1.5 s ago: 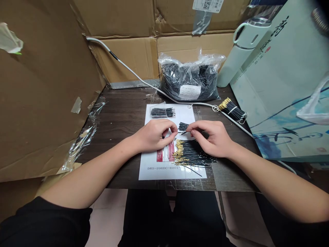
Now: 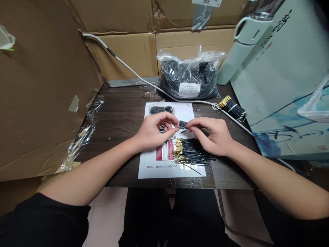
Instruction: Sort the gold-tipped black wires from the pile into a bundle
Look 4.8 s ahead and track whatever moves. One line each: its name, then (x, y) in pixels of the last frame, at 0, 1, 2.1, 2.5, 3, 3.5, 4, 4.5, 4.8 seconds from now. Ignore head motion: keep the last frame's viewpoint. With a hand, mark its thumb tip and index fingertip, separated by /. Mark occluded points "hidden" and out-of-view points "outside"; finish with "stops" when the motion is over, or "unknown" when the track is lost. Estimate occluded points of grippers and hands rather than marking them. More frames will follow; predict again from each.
gold-tipped black wire: hidden hidden hidden hidden hidden hidden hidden (187, 137) (188, 129)
left hand: (180, 131)/(178, 124) (169, 134)/(170, 133) (162, 130)/(164, 129) (163, 130)/(166, 129) (166, 129)/(170, 129) (170, 130)/(173, 130) (170, 132)/(171, 132) (172, 130)/(171, 132) (172, 130)/(171, 132)
right hand: (194, 128)/(188, 128) (194, 124)/(190, 124) (190, 139)/(188, 141) (190, 139)/(189, 142) (191, 144)/(190, 145) (190, 143)/(190, 146) (189, 142)/(190, 146) (190, 138)/(191, 140) (191, 130)/(190, 133)

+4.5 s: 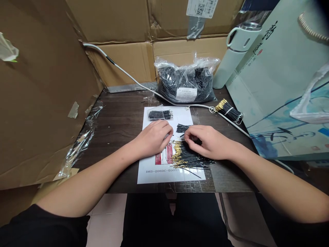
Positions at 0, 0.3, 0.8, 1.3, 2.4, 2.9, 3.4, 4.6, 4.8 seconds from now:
gold-tipped black wire: (186, 140) (187, 132) (187, 128) (185, 130) (187, 129) (186, 129) (187, 130) (188, 128) (189, 128)
left hand: (171, 134)/(170, 136) (171, 134)/(170, 136) (173, 133)/(174, 134) (173, 132)/(174, 133) (180, 134)/(178, 130) (179, 136)/(179, 132) (178, 136)/(180, 133) (162, 137)/(163, 134) (161, 137)/(161, 135)
right hand: (188, 141)/(190, 143) (189, 134)/(188, 137) (192, 131)/(188, 129) (191, 133)/(186, 132) (191, 132)/(188, 130) (190, 132)/(188, 130) (191, 132)/(187, 130) (192, 129)/(188, 127) (192, 129)/(188, 127)

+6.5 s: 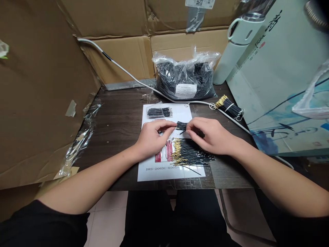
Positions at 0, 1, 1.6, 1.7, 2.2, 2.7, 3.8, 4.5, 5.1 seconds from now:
gold-tipped black wire: (186, 130) (186, 128) (186, 128) (186, 128) (186, 127) (186, 127) (189, 124) hidden hidden
left hand: (174, 128)/(177, 126) (176, 130)/(179, 129) (177, 131)/(179, 130) (177, 131)/(179, 129) (176, 132)/(178, 128) (176, 132)/(178, 127) (164, 133)/(157, 134) (164, 135)/(162, 136) (167, 131)/(165, 134)
right hand: (189, 133)/(189, 134) (190, 130)/(191, 132) (191, 130)/(189, 132) (191, 130)/(189, 133) (191, 129)/(190, 132) (191, 129)/(190, 131) (190, 124)/(190, 126) (186, 142)/(188, 143) (185, 139)/(186, 142)

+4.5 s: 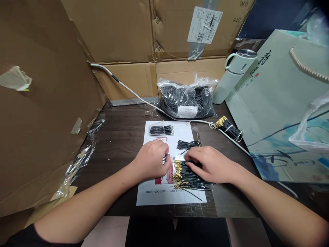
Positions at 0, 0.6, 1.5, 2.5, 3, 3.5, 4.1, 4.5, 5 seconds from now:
gold-tipped black wire: hidden (184, 159) (190, 145) (188, 148) (188, 148) (188, 149) stops
left hand: (166, 154)/(165, 156) (169, 150)/(167, 153) (170, 147)/(170, 150) (175, 148)/(175, 149) (174, 149)/(175, 148) (176, 150)/(176, 149) (179, 153)/(180, 152) stops
right hand: (188, 163)/(190, 163) (187, 160)/(189, 163) (193, 148)/(193, 149) (193, 150)/(191, 151) (193, 149)/(192, 152) (193, 153)/(191, 154) (191, 152)/(189, 154) stops

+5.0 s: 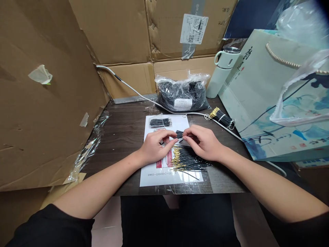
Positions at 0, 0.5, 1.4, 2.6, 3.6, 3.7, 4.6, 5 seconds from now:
left hand: (177, 141)/(177, 137) (175, 140)/(176, 139) (175, 141)/(175, 136) (164, 139)/(166, 139) (165, 137)/(164, 139) (168, 137)/(167, 139) (176, 143)/(175, 145) (176, 142)/(176, 142)
right hand: (186, 138)/(184, 139) (185, 138)/(184, 139) (185, 137)/(185, 139) (187, 147)/(188, 147) (187, 150)/(190, 151) (187, 149)/(190, 151) (188, 150)/(189, 151) (187, 147)/(189, 149)

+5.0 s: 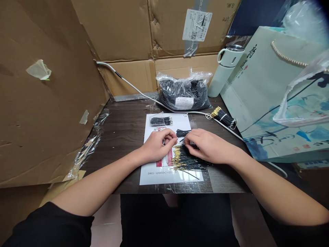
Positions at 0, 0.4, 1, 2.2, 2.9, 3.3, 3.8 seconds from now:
gold-tipped black wire: (185, 143) (184, 134) stops
left hand: (177, 141)/(176, 141) (175, 133)/(175, 130) (177, 136)/(177, 131) (179, 141)/(182, 134) (179, 143)/(183, 134) (180, 141)/(179, 138) (179, 142)/(179, 140)
right hand: (188, 146)/(190, 148) (190, 136)/(185, 135) (190, 136)/(185, 137) (188, 138)/(184, 139) (187, 140)/(184, 141) (189, 137)/(185, 138) (188, 137)/(185, 138)

